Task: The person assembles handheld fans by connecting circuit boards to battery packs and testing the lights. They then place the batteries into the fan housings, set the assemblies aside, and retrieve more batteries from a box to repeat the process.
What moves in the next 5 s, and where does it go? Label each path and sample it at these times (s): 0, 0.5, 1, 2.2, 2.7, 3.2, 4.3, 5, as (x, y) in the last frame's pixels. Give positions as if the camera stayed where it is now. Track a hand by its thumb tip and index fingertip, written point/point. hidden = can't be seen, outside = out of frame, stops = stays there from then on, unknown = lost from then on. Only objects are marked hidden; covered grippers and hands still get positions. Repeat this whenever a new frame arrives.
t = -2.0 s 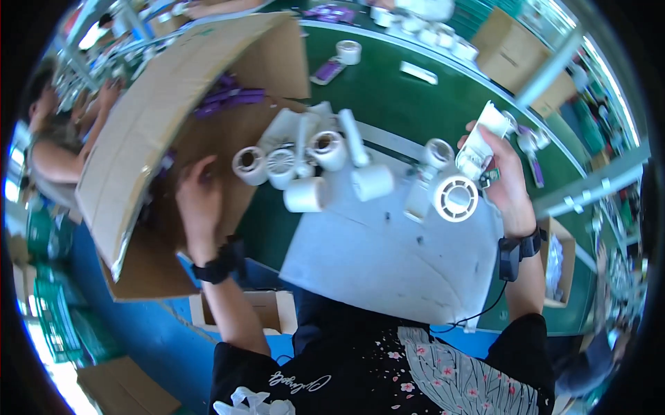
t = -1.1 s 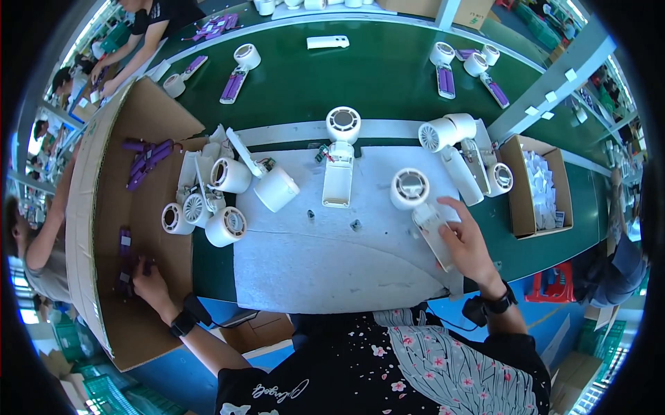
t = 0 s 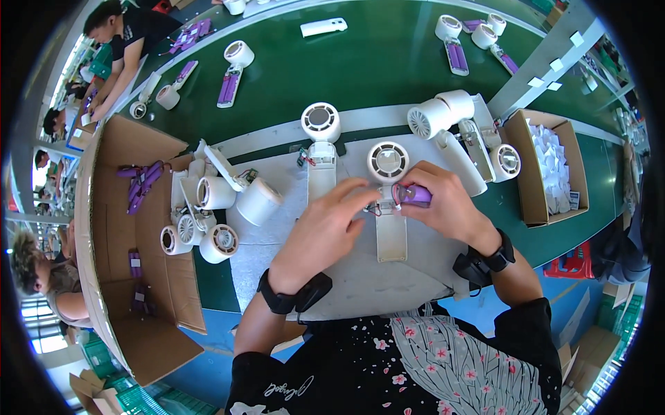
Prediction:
purple battery pack: (415, 195) (412, 228) (409, 231) hidden hidden hidden hidden (414, 220)
small green circuit board: (372, 207) (381, 221) (373, 209) (371, 204) (372, 209) (373, 215) (376, 209) (387, 207)
left hand: (361, 214)/(376, 198) (375, 227)/(384, 213) (369, 225)/(378, 212) (377, 226)/(382, 209) (379, 225)/(380, 212) (377, 226)/(381, 199) (373, 223)/(379, 198) (374, 219)/(379, 197)
right hand: (404, 206)/(404, 186) (399, 230)/(398, 216) (398, 232)/(397, 219) (403, 231)/(406, 223) (403, 222)/(396, 212) (402, 223)/(393, 214) (399, 226)/(393, 220) (391, 220)/(388, 192)

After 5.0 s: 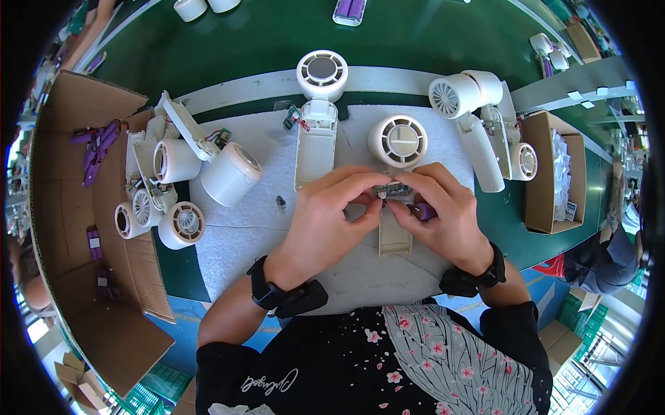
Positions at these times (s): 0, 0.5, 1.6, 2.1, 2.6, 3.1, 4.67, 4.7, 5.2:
left hand: (376, 204)/(387, 179) (373, 203)/(384, 185) (381, 209)/(395, 174) (383, 208)/(395, 173) (383, 205)/(393, 179) (383, 203)/(403, 184) (374, 201)/(395, 185) stops
right hand: (394, 206)/(397, 174) (394, 203)/(396, 173) (405, 196)/(407, 179) (402, 198)/(401, 182) (404, 197)/(405, 181) (409, 206)/(415, 184) (428, 230)/(433, 224) (428, 230)/(433, 223) (538, 192)/(541, 178)

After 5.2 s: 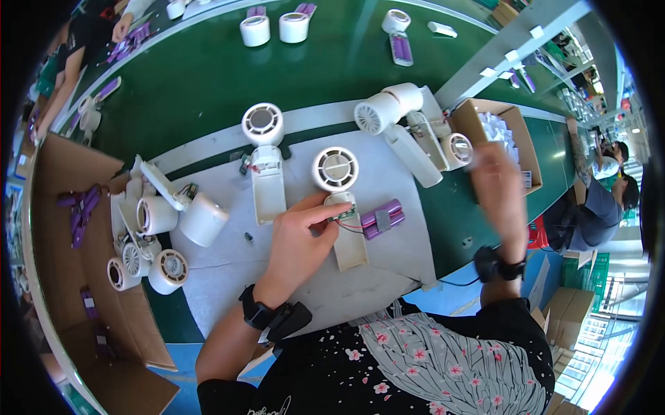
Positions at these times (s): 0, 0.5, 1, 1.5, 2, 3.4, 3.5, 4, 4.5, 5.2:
white handheld fan with open handle: (342, 202) (342, 202) (342, 202) (342, 202) (342, 202) (342, 202) (342, 202) (345, 204) (309, 75) (325, 21)
white handheld fan with open handle: (267, 160) (267, 160) (267, 160) (267, 160) (267, 160) (267, 160) (267, 160) (267, 160) (267, 160) (342, 190)
purple battery pack: (381, 219) (386, 227) (390, 247) (380, 251) (356, 248) (353, 242) (352, 241) (354, 242) (324, 94) (336, 34)
small green circuit board: (245, 165) (245, 165) (245, 165) (245, 165) (245, 165) (245, 165) (245, 165) (245, 165) (245, 165) (326, 210)
left hand: (331, 226)/(346, 205) (337, 224)/(351, 200) (344, 229)/(354, 203) (344, 227)/(355, 204) (340, 226)/(356, 205) (347, 248)/(353, 202) (346, 248)/(353, 201) (348, 244)/(352, 202) (321, 201)/(316, 171) (85, 248)/(80, 244)
right hand: (479, 172)/(478, 159) (381, 238)/(369, 214) (409, 279)/(367, 221) (394, 284)/(365, 222) (368, 276)/(354, 222) (365, 262)/(353, 219) (362, 262)/(350, 219) (367, 266)/(349, 230) (348, 164)/(334, 120) (349, 171)/(327, 134)

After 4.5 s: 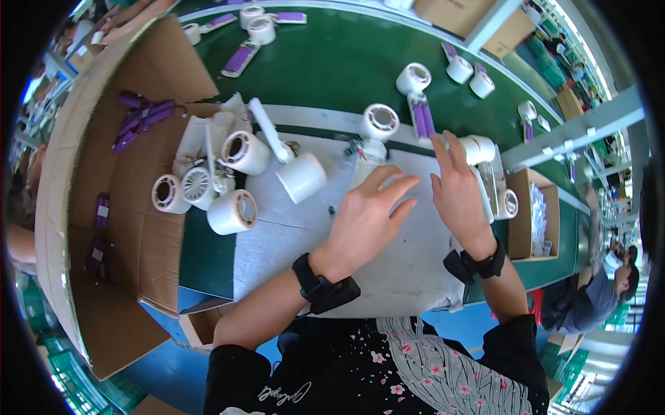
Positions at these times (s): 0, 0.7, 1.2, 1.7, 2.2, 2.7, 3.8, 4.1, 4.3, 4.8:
white handheld fan with open handle: (418, 99) (444, 61) stops
white handheld fan with open handle: (372, 153) (416, 202) (405, 208) stops
purple battery pack: (423, 119) (451, 76) stops
purple battery pack: (102, 212) (102, 212) (165, 201) (340, 184) (431, 204) (418, 239) (425, 238) (441, 220) (437, 224) (431, 233)
small green circuit board: (352, 148) (397, 214) (387, 215) (397, 216) (388, 211) stops
left hand: (407, 203)/(415, 177) (142, 150)/(133, 144) (105, 210)/(101, 210) (311, 207)/(340, 176) (399, 226)/(404, 199) (395, 226)/(396, 212) (388, 230)/(401, 222) (397, 233)/(400, 223) (405, 222)/(396, 219) (400, 215)/(398, 215)
right hand: (427, 183)/(432, 144) (424, 190)/(417, 152) (410, 196)/(412, 157) (441, 205)/(412, 204) (412, 210)/(418, 200) (402, 229)/(414, 221) (410, 231)/(416, 222) (417, 213)/(424, 201) (413, 220)/(420, 208) (409, 226)/(412, 221)

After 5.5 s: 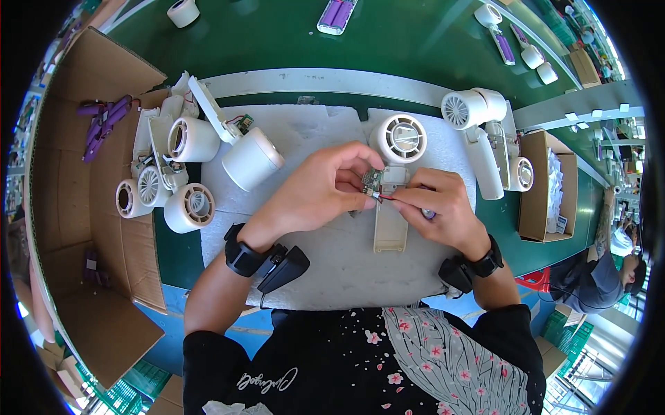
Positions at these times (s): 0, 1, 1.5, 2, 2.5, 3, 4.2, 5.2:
purple battery pack: (428, 212) (427, 212) (427, 214) (427, 214) (427, 216) (420, 200) (425, 193) (427, 200)
small green circuit board: (372, 183) (375, 178) (376, 178) (378, 179) (386, 182) (395, 184) (396, 179) (389, 185)
left hand: (372, 204)/(381, 177) (370, 198)/(376, 173) (368, 196)/(375, 173) (368, 198)/(378, 176) (370, 196)/(390, 174) (373, 195)/(395, 169) (381, 197)/(393, 168) (379, 198)/(397, 172)
right hand: (399, 205)/(396, 199) (399, 204)/(399, 198) (399, 205)/(398, 199) (399, 206)/(399, 200) (397, 209)/(400, 203) (391, 194)/(403, 170) (398, 186)/(404, 171) (400, 194)/(401, 180)

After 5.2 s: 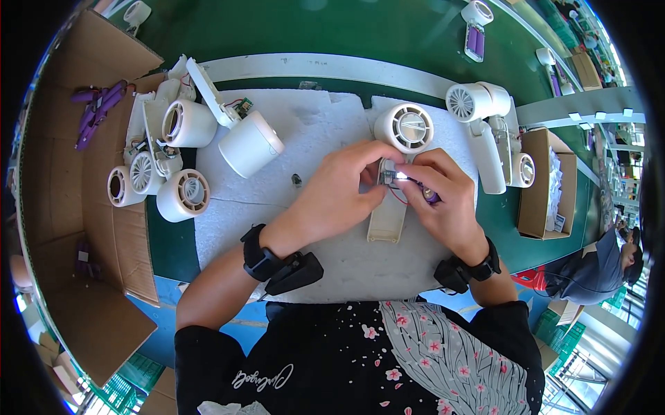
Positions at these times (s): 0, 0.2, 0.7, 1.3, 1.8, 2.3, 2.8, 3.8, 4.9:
purple battery pack: (429, 192) (426, 188) (427, 196) (426, 201) (429, 193) (437, 207) (426, 196) stops
left hand: (381, 189)/(399, 162) (381, 187)/(398, 161) (376, 182)/(395, 160) (376, 181)/(395, 161) (374, 173)/(397, 159) (373, 186)/(398, 174) (381, 189)/(403, 173) (382, 193)/(405, 174) (377, 184)/(398, 165)
right hand: (401, 186)/(404, 171) (399, 180)/(404, 164) (401, 183)/(404, 170) (402, 185)/(402, 171) (401, 183)/(408, 171) (416, 221)/(412, 188) (440, 208)/(443, 197) (439, 209)/(444, 206) (425, 210)/(422, 173)

